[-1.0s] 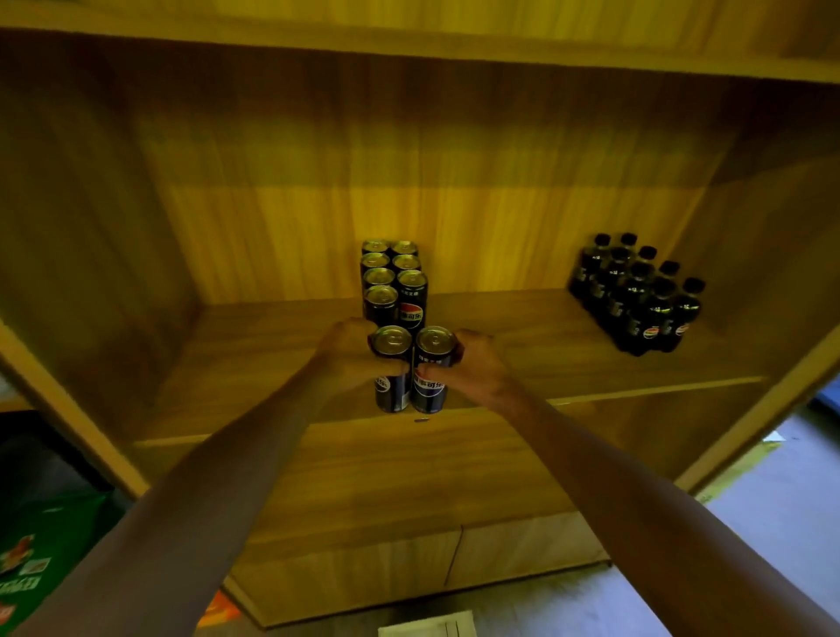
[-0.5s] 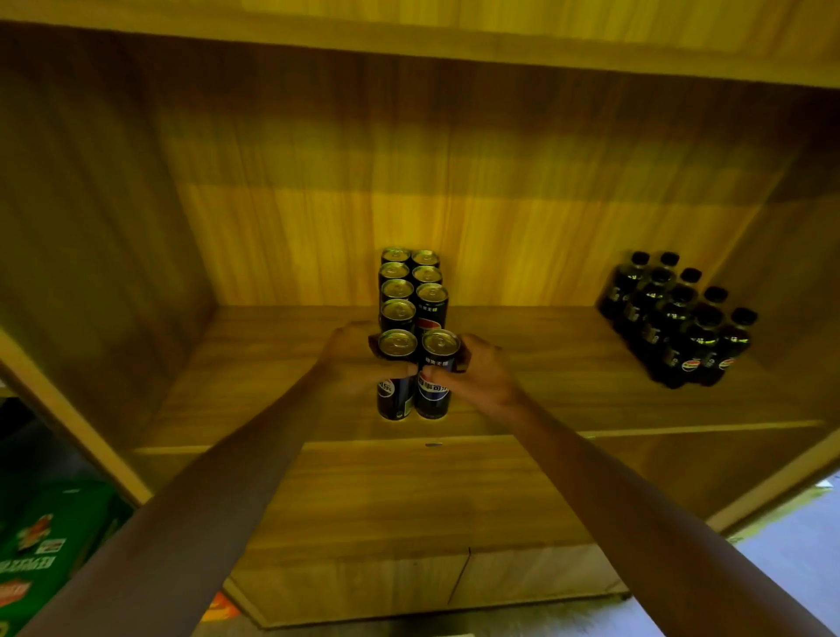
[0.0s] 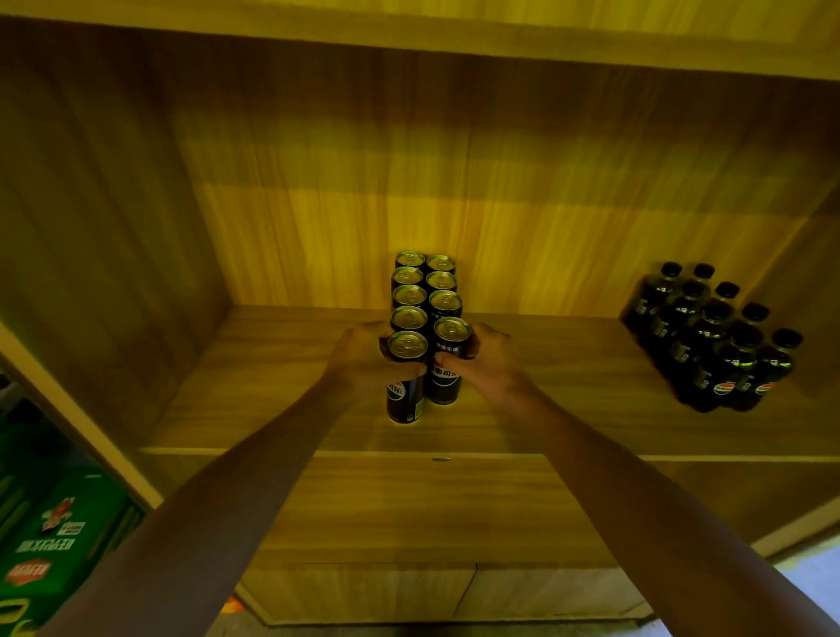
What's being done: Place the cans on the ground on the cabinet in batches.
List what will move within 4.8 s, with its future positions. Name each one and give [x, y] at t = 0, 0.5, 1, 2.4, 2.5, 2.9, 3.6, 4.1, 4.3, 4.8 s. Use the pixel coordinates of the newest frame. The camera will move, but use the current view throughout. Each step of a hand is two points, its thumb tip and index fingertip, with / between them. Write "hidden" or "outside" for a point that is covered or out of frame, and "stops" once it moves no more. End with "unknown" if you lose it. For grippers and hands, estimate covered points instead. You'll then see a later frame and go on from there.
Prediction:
black Pepsi can: [406, 377] [405, 377] [405, 377] [412, 349] stops
black Pepsi can: [448, 360] [444, 355] [444, 354] [449, 332] stops
left hand: [430, 374]/[418, 344] [422, 374]/[416, 338] [426, 374]/[416, 336] outside outside outside outside outside outside outside
right hand: [436, 361]/[451, 332] [433, 356]/[443, 326] [433, 357]/[443, 326] outside/[108, 577] outside/[16, 636] outside outside outside outside outside

